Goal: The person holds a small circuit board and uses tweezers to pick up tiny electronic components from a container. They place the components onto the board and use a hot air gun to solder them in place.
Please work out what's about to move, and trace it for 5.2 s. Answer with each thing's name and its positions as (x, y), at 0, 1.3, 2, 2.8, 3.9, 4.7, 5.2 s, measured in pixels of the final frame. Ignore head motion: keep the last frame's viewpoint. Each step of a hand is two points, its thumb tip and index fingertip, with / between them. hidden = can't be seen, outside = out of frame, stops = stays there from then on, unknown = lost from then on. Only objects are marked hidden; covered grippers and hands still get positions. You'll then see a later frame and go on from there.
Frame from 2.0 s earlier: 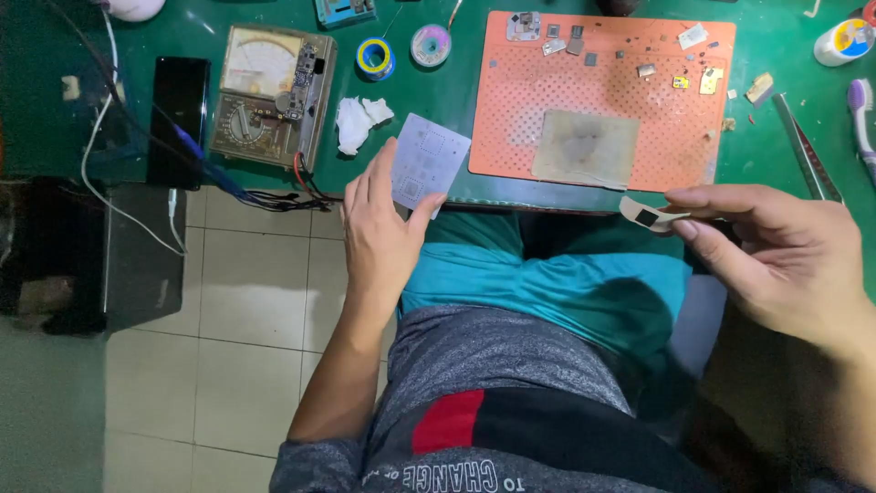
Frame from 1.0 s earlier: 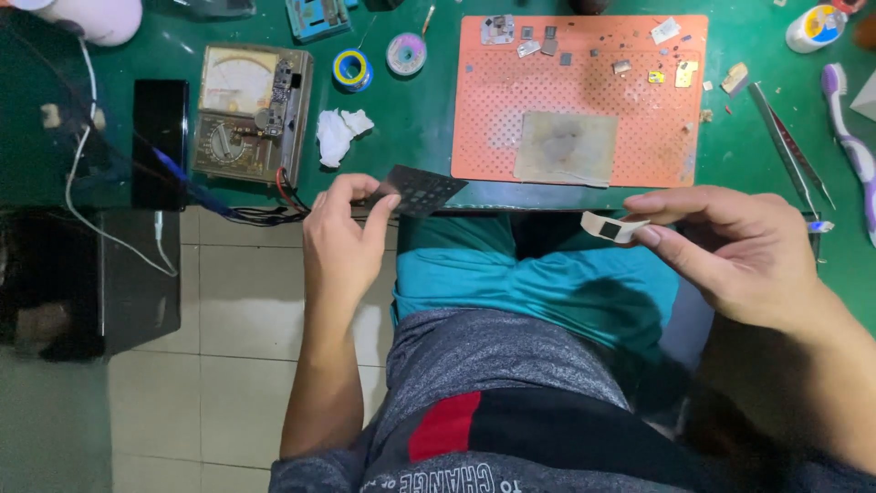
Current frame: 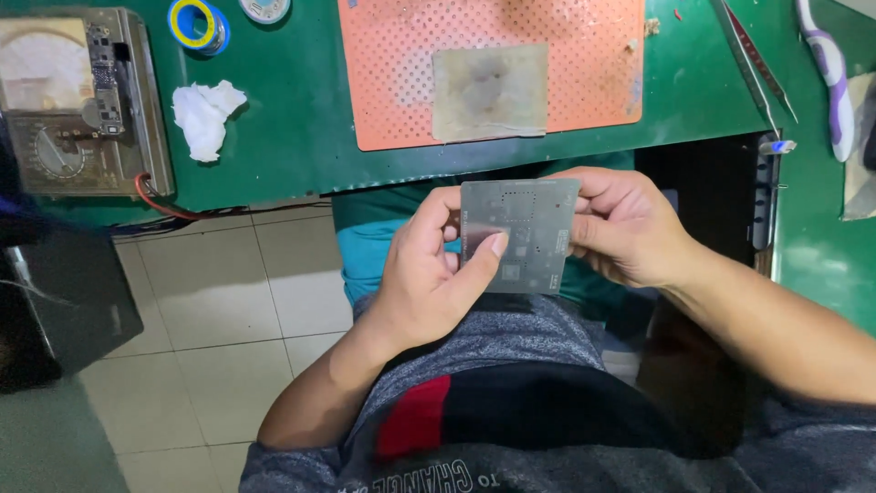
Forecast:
square metal reballing stencil: (517, 236) (488, 247) (517, 241) (518, 244) (516, 244) (526, 236) (571, 388)
left hand: (497, 241)/(494, 211) (457, 254)/(447, 225) (495, 242)/(481, 217) (493, 246)/(479, 220) (491, 245)/(474, 222) (497, 247)/(479, 228) (555, 363)/(574, 364)
right hand: (544, 229)/(527, 197) (543, 218)/(522, 186) (549, 230)/(520, 196) (552, 232)/(524, 203) (549, 231)/(523, 208) (540, 250)/(535, 192) (632, 376)/(598, 341)

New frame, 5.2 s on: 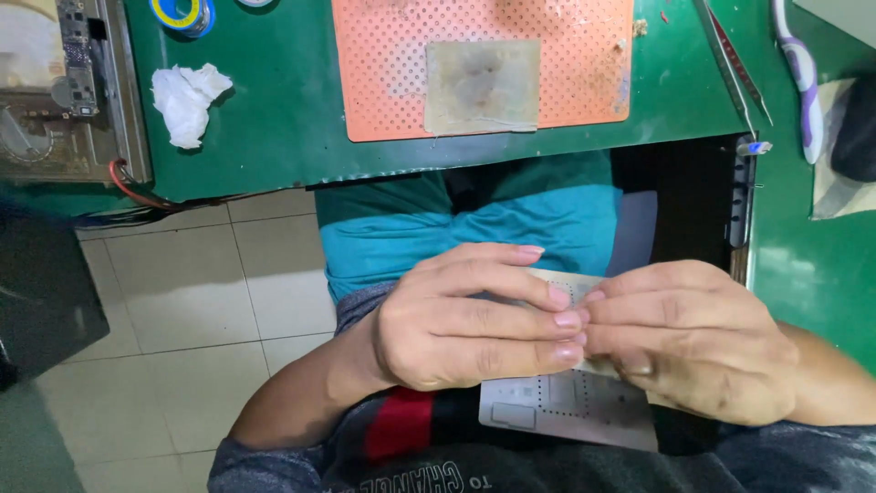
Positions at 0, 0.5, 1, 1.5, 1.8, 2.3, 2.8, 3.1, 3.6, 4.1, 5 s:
square metal reballing stencil: (568, 377) (547, 316) (486, 100) (485, 89) (489, 81) (501, 78) (510, 75) stops
red-handled metal tweezers: (730, 59) (730, 59) (730, 59) (730, 59) (730, 59) (730, 59) (730, 59) (730, 59) outside outside (858, 1)
small white solder paste jar: hidden hidden outside outside outside outside outside outside outside outside (638, 100)
left hand: (556, 350)/(576, 350) (507, 312)/(523, 312) (504, 92)/(516, 27) (507, 137)/(512, 99) (527, 139)/(528, 95) (543, 141)/(543, 97) (313, 22)/(311, 1) (203, 91)/(225, 76) (441, 98)/(445, 96) outside (627, 121)/(676, 57)
right hand: (625, 366)/(593, 331) (613, 319)/(591, 305) (553, 251)/(539, 216) (737, 70)/(758, 53) (637, 37)/(644, 22) (700, 17)/(700, 16) (745, 30)/(728, 23) (751, 43)/(783, 25) outside outside outside

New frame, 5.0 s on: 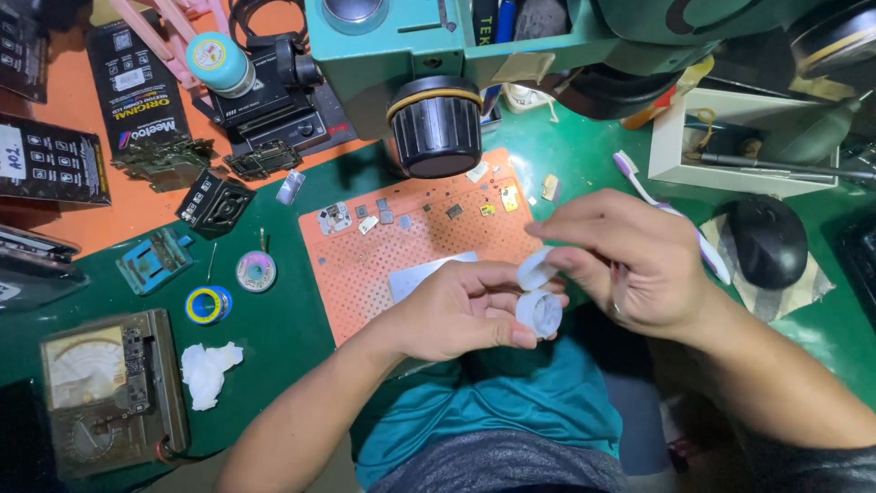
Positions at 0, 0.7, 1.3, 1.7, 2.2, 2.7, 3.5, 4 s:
red-handled metal tweezers: (620, 288) (640, 302) (642, 277) (634, 293) (523, 291) (529, 283) (659, 251) (665, 261)
small white solder paste jar: (539, 314) (486, 263) (504, 267) (503, 276) (491, 261) (494, 265) (508, 274) (509, 276)
white jar lid with blue and yellow label: (537, 268) (453, 262) (486, 259) (482, 269) (476, 284) (482, 295) (489, 277) (488, 278)
left hand: (528, 347)/(552, 283) (498, 303)/(460, 241) (514, 306)/(478, 244) (512, 311)/(482, 248) (513, 284)/(471, 260) (518, 286)/(478, 259) (525, 301)/(493, 248) (524, 307)/(496, 249)
right hand: (559, 257)/(536, 230) (591, 302)/(589, 267) (583, 287)/(583, 272) (578, 299)/(570, 285) (570, 356)/(527, 322) (585, 358)/(528, 324) (594, 271)/(583, 264) (594, 279)/(583, 272)

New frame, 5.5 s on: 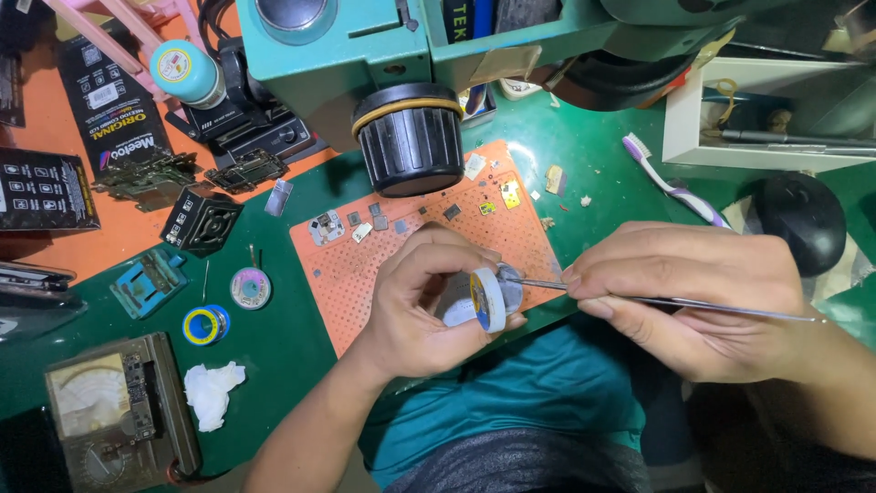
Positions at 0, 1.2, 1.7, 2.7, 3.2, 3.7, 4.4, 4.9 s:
square metal reballing stencil: (458, 310) (458, 310) (458, 310) (458, 310) (458, 310) (458, 310) (440, 302) (445, 300)
red-handled metal tweezers: (667, 301) (618, 389) (640, 409) (764, 310) outside (802, 265) (508, 350) (489, 338)
small white solder paste jar: (506, 289) (489, 284) (489, 285) (492, 259) (604, 151) (580, 151) stops
white jar lid with blue and yellow label: (487, 299) (461, 303) (460, 308) (492, 237) (547, 182) (584, 145) stops
left hand: (521, 316)/(488, 269) (515, 312)/(459, 280) (515, 314)/(460, 286) (511, 283)/(510, 239) (606, 163)/(604, 160) (462, 305)/(462, 289) (406, 340)/(408, 334) (433, 337)/(419, 317)
right hand: (594, 307)/(580, 293) (562, 355)/(546, 332) (574, 364)/(562, 338) (835, 403)/(875, 384) outside outside (512, 359)/(498, 339) (500, 361)/(484, 341)

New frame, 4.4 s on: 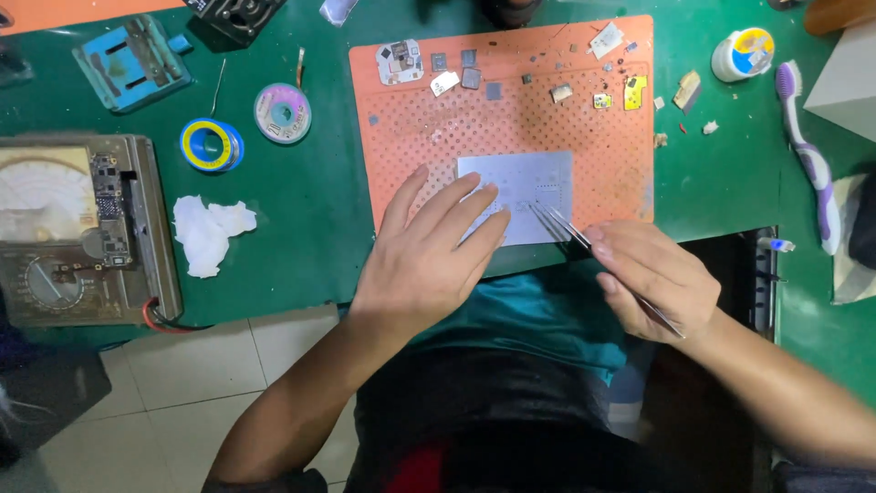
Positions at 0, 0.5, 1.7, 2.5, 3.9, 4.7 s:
red-handled metal tweezers: (605, 267) (578, 249) (636, 261) (662, 280) (646, 284) (690, 260)
left hand: (495, 227)/(499, 221) (517, 233)/(513, 205) (550, 300)/(547, 214) (491, 268)/(426, 269) (542, 116)/(547, 107) (604, 137)/(612, 135)
right hand: (604, 278)/(599, 253) (586, 277)/(571, 253) (629, 272)/(620, 242) (654, 295)/(647, 263) (635, 295)/(626, 275) (662, 271)/(667, 223)

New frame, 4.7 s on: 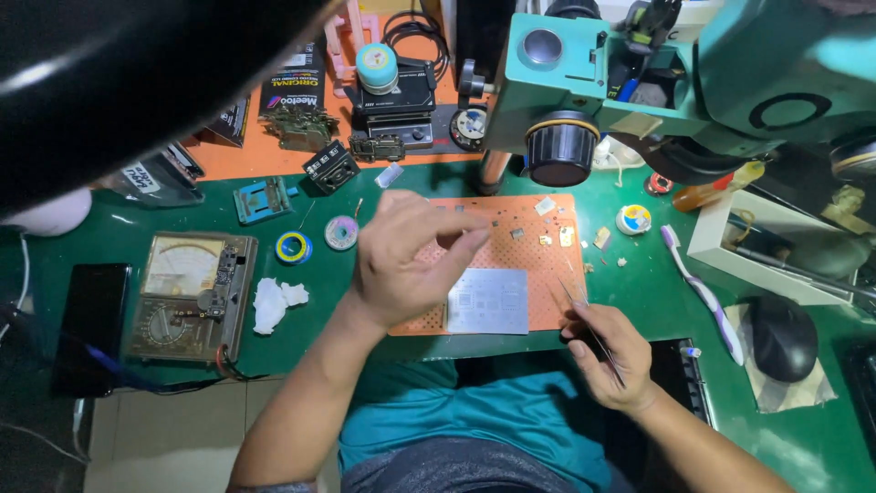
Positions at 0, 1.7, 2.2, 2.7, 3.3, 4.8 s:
red-handled metal tweezers: (591, 333) (626, 288) stops
small paste jar with blue label: hidden hidden hidden (864, 228) (538, 370) (537, 353)
smaller white jar lid with colorful label: hidden hidden hidden hidden (557, 367) (679, 294)
left hand: (482, 229)/(483, 227) (462, 306)/(464, 302) (465, 304)/(467, 307) (470, 322)/(474, 317) (543, 382)/(533, 350) (516, 342)/(535, 339)

